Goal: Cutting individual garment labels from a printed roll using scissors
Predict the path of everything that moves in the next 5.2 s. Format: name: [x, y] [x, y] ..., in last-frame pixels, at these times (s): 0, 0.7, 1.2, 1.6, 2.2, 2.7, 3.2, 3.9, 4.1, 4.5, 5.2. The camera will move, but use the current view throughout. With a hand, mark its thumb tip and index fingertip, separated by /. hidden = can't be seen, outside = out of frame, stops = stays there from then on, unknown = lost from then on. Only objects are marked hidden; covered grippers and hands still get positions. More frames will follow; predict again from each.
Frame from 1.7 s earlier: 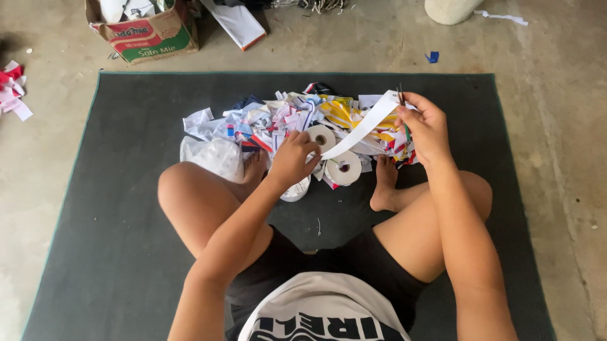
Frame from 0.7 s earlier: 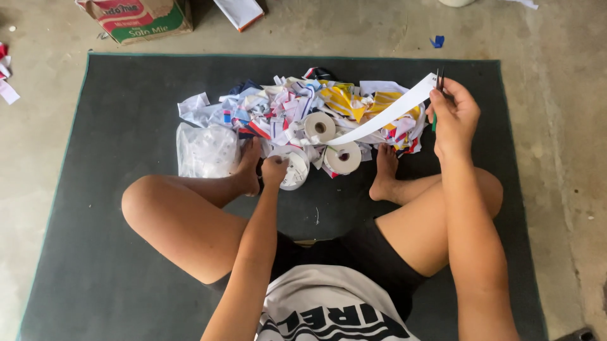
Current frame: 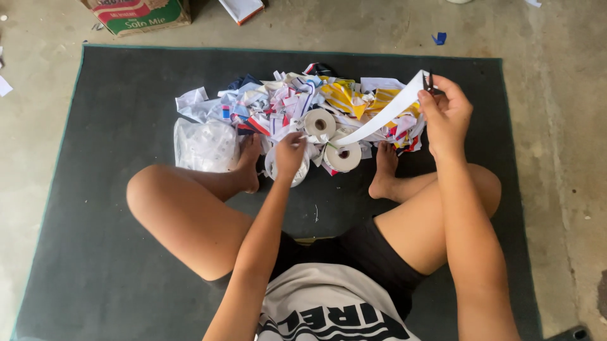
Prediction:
thread snips with red and green handles: [430, 85] [376, 101] [376, 106] [362, 132] [346, 121] [366, 135] [392, 85] [394, 74] [396, 86] [388, 99] [379, 104]
white printed label strip unwinding from its roll: [387, 114] [344, 126] [357, 96] [338, 93] [330, 93] [318, 99] [329, 106] [330, 109] [331, 109] [335, 112] [343, 118]
left hand: [304, 139]/[302, 133] [352, 97]/[352, 68] [353, 89]/[360, 63] [334, 71]/[335, 51] [325, 92]/[313, 63] [321, 104]/[311, 66] [329, 113]/[324, 71] [330, 114]/[321, 71] [332, 115]/[324, 72] [336, 118]/[332, 78] [345, 125]/[343, 81]
right hand: [422, 92]/[430, 77] [370, 95]/[372, 78] [367, 106]/[366, 87] [360, 142]/[351, 122] [345, 134]/[337, 115] [356, 122]/[341, 108] [391, 82]/[382, 76] [390, 83]/[398, 67] [381, 89]/[391, 75] [372, 94]/[375, 81] [379, 81]/[389, 71]

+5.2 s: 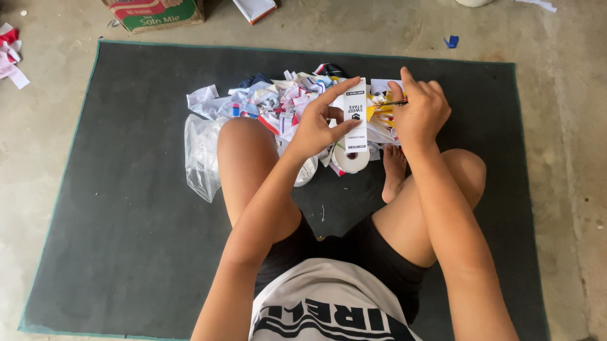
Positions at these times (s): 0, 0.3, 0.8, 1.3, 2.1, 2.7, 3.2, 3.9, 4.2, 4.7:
thread snips with red and green handles: [391, 103] [386, 103] [385, 105] [383, 107] [380, 108] stops
white printed label strip unwinding from its roll: [355, 115] [361, 121] [361, 120] [365, 122] stops
left hand: [357, 122]/[356, 77] [362, 129]/[364, 84] [360, 129]/[362, 81] [364, 132]/[365, 86] stops
right hand: [391, 80]/[402, 70] [387, 78]/[403, 69] [375, 87]/[399, 78] [376, 85]/[393, 84] [375, 88]/[390, 86] [374, 88]/[390, 87] [374, 88]/[388, 88] [376, 87]/[389, 86] stops

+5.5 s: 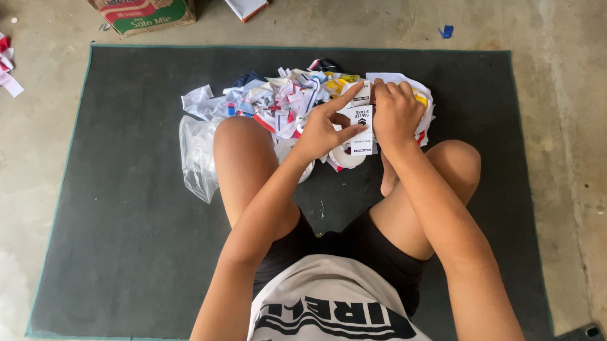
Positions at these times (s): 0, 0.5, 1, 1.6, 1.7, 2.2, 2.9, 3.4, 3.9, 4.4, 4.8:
thread snips with red and green handles: [372, 104] [372, 104] [412, 88] [416, 84] [422, 84] [429, 86] [419, 88] [412, 90] [390, 103] [372, 145] [378, 124]
white printed label strip unwinding from its roll: [360, 117] [361, 116] [355, 90] [362, 93] [365, 95] [365, 102] [358, 104] [355, 106] [338, 98] [315, 98] [343, 115]
cut white garment label: hidden hidden [355, 128] [348, 122] [343, 111] [305, 114] [290, 155] hidden hidden hidden hidden
left hand: [363, 127]/[361, 78] [363, 129]/[361, 80] [356, 124]/[352, 77] [347, 123]/[347, 82] [341, 118]/[342, 82] [313, 114]/[313, 110] [288, 149]/[285, 148] [312, 138]/[300, 123] [333, 89]/[340, 64] [265, 48]/[272, 28] [329, 92]/[310, 61]
right hand: [376, 84]/[378, 84] [376, 83]/[378, 84] [380, 80]/[374, 88] [383, 78]/[376, 79] [389, 73]/[384, 73] [394, 74]/[389, 74] [384, 76]/[381, 76] [377, 83]/[374, 81] [358, 112]/[350, 105] [369, 161]/[382, 153] [356, 138]/[357, 136]

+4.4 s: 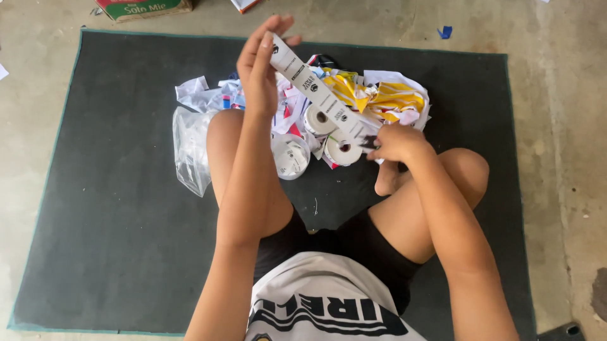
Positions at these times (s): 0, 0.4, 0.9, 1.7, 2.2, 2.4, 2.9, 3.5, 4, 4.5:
thread snips with red and green handles: [372, 143] [380, 122] [406, 100] [391, 108] [392, 104] [396, 102] [382, 101] [390, 102] [384, 97] [384, 92]
white printed label strip unwinding from its roll: [318, 93] [345, 111] [357, 120] [337, 89] [330, 81] [335, 85] [340, 87] [346, 93] [353, 102] [351, 105]
left hand: [270, 38]/[277, 18] [333, 87]/[313, 54] [354, 99]/[345, 65] [334, 94]/[326, 56] [334, 87]/[319, 48] [334, 85]/[319, 43] [343, 96]/[332, 52] [348, 105]/[342, 58] [354, 111]/[352, 64] [353, 115]/[349, 66]
right hand: [368, 159]/[381, 151] [357, 135]/[358, 133] [369, 101]/[364, 96] [360, 120]/[354, 117] [359, 111]/[353, 106] [363, 107]/[360, 101] [366, 102]/[362, 95] [375, 101]/[378, 96] [363, 110]/[383, 106] [380, 95]/[390, 87]

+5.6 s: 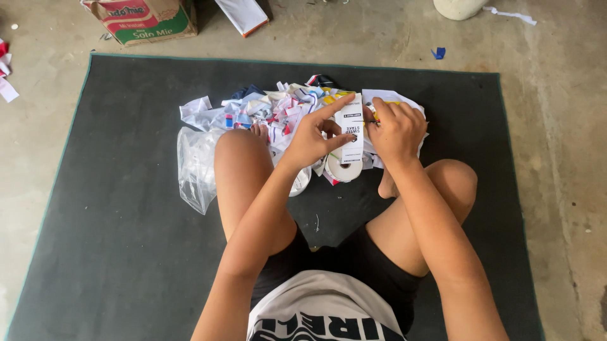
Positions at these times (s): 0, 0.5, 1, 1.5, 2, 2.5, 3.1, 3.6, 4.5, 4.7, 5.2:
right hand: [369, 107]/[375, 100] [373, 116]/[372, 102] [370, 112]/[370, 103] [372, 115]/[368, 104] [372, 115]/[369, 105] [373, 117]/[369, 107] [374, 115]/[370, 109] [373, 111]/[369, 110] [370, 113]/[367, 112] [372, 114]/[368, 115] [373, 115]/[370, 119]

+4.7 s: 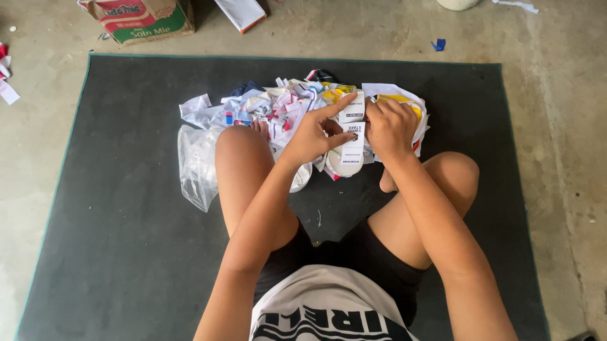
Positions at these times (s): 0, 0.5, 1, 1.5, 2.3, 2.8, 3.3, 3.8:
thread snips with red and green handles: [363, 119] [361, 120] [363, 119] [398, 100] [410, 100] [418, 103] stops
white printed label strip unwinding from its roll: [353, 127] [353, 127] [353, 108] [350, 102] [365, 117] [371, 123] stops
cut white garment label: hidden hidden [352, 143] [348, 140] [337, 128] [296, 127] [284, 168] [285, 165]
left hand: [352, 138]/[355, 94] [352, 138]/[355, 95] [353, 137]/[355, 93] [350, 134]/[352, 90] [337, 128]/[342, 98] [290, 119]/[288, 117] [278, 166]/[277, 165] [289, 170]/[275, 165]
right hand: [371, 107]/[367, 109] [373, 109]/[369, 113] [371, 108]/[368, 111] [374, 98]/[371, 99] [391, 88]/[383, 92] [401, 89]/[394, 95] stops

